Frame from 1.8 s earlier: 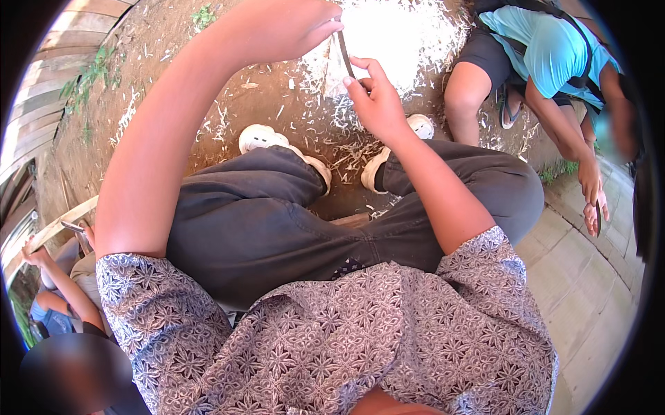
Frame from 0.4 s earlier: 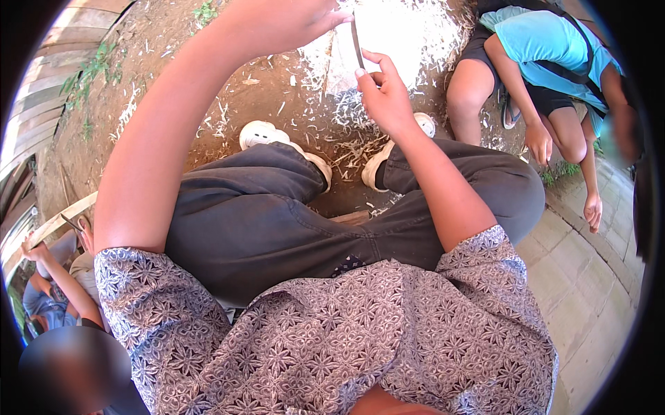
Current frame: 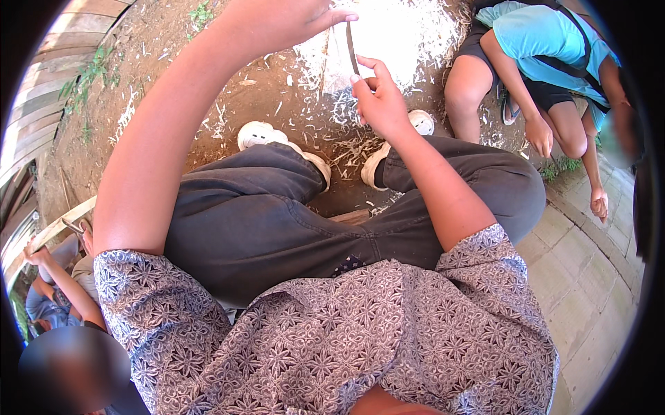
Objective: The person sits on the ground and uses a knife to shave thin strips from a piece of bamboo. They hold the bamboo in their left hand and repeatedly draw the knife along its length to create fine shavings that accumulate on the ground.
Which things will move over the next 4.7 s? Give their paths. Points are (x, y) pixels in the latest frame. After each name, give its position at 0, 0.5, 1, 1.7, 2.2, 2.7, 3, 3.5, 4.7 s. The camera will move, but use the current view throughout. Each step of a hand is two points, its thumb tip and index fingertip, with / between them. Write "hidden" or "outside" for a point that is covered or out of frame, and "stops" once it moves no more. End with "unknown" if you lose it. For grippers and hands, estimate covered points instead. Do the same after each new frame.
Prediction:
curved carving knife: (354, 63) (351, 80) (352, 86) (350, 72) (351, 73) (341, 65) (337, 67) (350, 84) (346, 85)
thin bamboo strip: (345, 41) (354, 59) (352, 58) (350, 53) (346, 52) (333, 42) (334, 42) (339, 50) (334, 50)
left hand: (347, 16)/(290, 19) (357, 33)/(321, 27) (353, 32)/(311, 28) (349, 32)/(301, 30) (347, 30)/(295, 27) (328, 24)/(303, 25) (333, 24)/(300, 28) (331, 27)/(301, 31) (328, 29)/(305, 30)
right hand: (353, 80)/(357, 64) (352, 96)/(355, 79) (353, 97)/(356, 82) (348, 87)/(352, 67) (351, 87)/(352, 70) (341, 80)/(341, 64) (340, 86)/(338, 70) (348, 89)/(348, 72) (346, 95)/(349, 80)

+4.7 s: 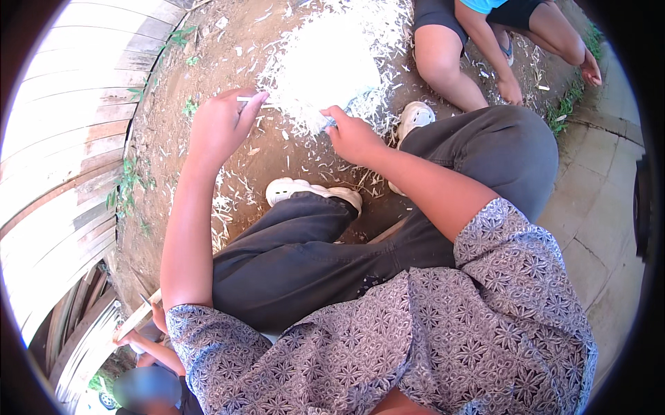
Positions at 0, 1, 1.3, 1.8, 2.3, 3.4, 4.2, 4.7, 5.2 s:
curved carving knife: (326, 120) (319, 113) (319, 108) (316, 113) (330, 117) (308, 100) (320, 98) (315, 91) (315, 89)
thin bamboo strip: (285, 107) (280, 100) (279, 96) (284, 100) (296, 104) (289, 101) (287, 100) (289, 93) (289, 92)
left hand: (266, 96)/(255, 103) (263, 82)/(242, 111) (262, 80)/(240, 111) (270, 83)/(245, 112) (283, 93)/(287, 96) (281, 101)/(277, 98) (281, 94)/(270, 90) (284, 88)/(268, 94) (283, 86)/(264, 95)
right hand: (329, 129)/(327, 114) (330, 127)/(326, 113) (321, 122)/(317, 107) (324, 128)/(318, 114) (341, 131)/(339, 118) (316, 117)/(314, 101) (328, 114)/(329, 99) (321, 107)/(320, 89) (321, 109)/(321, 92)

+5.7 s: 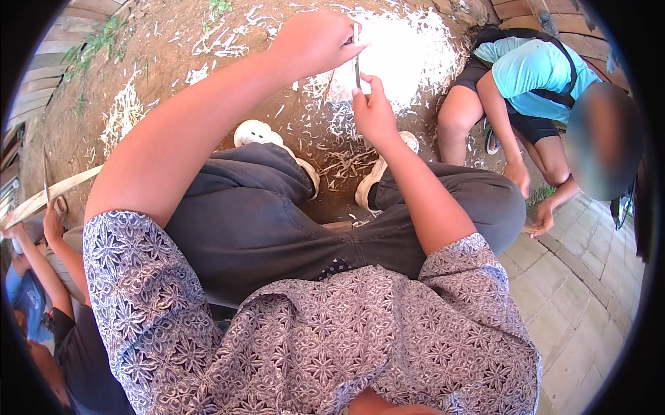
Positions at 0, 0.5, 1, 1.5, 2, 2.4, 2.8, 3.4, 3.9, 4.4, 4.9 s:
curved carving knife: (357, 76) (360, 93) (359, 91) (356, 84) (362, 95) (358, 87) (356, 84) (372, 67) (344, 74) (336, 78) (343, 73)
thin bamboo strip: (359, 60) (360, 65) (358, 63) (355, 59) (354, 59) (353, 58) (354, 56) (334, 34) (313, 49) (314, 54) (301, 54)
left hand: (363, 46)/(344, 39) (364, 47)/(346, 39) (364, 46)/(339, 42) (364, 41)/(321, 42) (356, 39)/(328, 34) (358, 41)/(319, 40) (358, 39)/(331, 36) (344, 26)/(327, 39) (317, 5)/(301, 20) (320, 11)/(301, 28) (291, 6)/(273, 25)
right hand: (355, 94)/(361, 83) (360, 104)/(365, 92) (359, 105)/(364, 93) (357, 100)/(361, 87) (360, 102)/(366, 90) (357, 102)/(362, 88) (355, 99)/(357, 86) (360, 80)/(353, 88) (335, 97)/(330, 99) (327, 108)/(326, 109) (331, 100)/(331, 105)

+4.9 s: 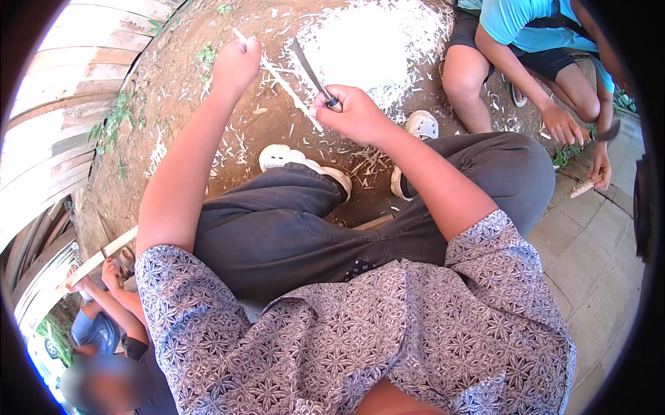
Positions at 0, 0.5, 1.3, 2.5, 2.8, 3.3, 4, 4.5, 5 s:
curved carving knife: (317, 83) (324, 77) (365, 68) (325, 56) (363, 91) (364, 94) (341, 58) (340, 52) (335, 58)
thin bamboo strip: (279, 79) (310, 97) (303, 58) (327, 56) (334, 60) (334, 63) (325, 57) stops
left hand: (254, 40)/(249, 62) (306, 51)/(298, 70) (296, 47)/(293, 48) (309, 38)/(289, 44) (313, 37)/(294, 42) (309, 38)/(294, 43) (307, 35)/(289, 42) stops
right hand: (316, 111)/(320, 115) (314, 104)/(317, 104) (353, 80)/(350, 91) (330, 71)/(327, 59) (360, 95)/(362, 87) (360, 95)/(361, 89) (345, 78)/(343, 69) (344, 74)/(345, 66) (341, 79)/(340, 70)

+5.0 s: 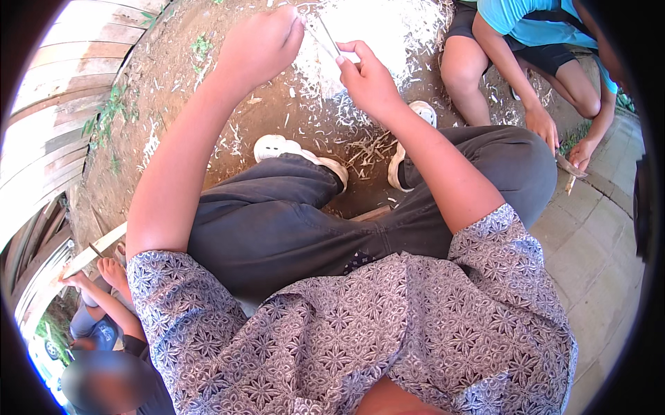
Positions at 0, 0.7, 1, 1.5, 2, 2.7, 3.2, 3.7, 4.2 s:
curved carving knife: (335, 46) (362, 77) (336, 56) (347, 54) (356, 58) (387, 33) (358, 55) (333, 55) (360, 63)
thin bamboo strip: (320, 43) (330, 47) (330, 48) (330, 51) (330, 60) (280, 23) (325, 40) (323, 45) (324, 46)
left hand: (303, 20)/(284, 29) (307, 22)/(289, 30) (308, 23)/(292, 27) (309, 35)/(296, 35) (327, 59)/(311, 55) (259, 9)/(254, 26) (303, 31)/(289, 35) (307, 38)/(295, 38) (295, 35)/(284, 37)
right hand: (341, 67)/(339, 58) (357, 81)/(359, 76) (347, 74)/(347, 70) (344, 65)/(348, 60) (347, 69)/(350, 74) (375, 40)/(375, 49) (356, 64)/(361, 54) (335, 64)/(336, 57) (359, 69)/(362, 65)

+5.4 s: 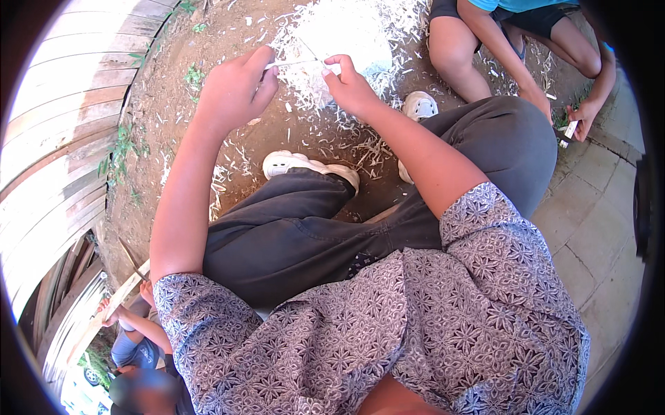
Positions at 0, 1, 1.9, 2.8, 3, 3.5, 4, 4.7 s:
curved carving knife: (320, 61) (334, 68) (333, 63) (329, 60) (340, 68) (341, 68) (342, 66) (311, 49)
thin bamboo strip: (296, 62) (303, 62) (300, 61) (299, 58) (303, 62) (309, 72) (298, 71) (293, 57)
left hand: (273, 70)/(267, 65) (277, 70)/(273, 65) (275, 69)/(270, 64) (278, 58)/(268, 54) (278, 61)/(267, 57) (285, 78)/(281, 68) (271, 75)/(263, 68) (273, 59)/(262, 56)
right hand: (325, 74)/(330, 66) (338, 78)/(340, 75) (334, 74)/(336, 70) (335, 73)/(337, 68) (340, 73)/(344, 69) (347, 77)/(349, 75) (341, 75)/(346, 70) (319, 69)/(319, 65)

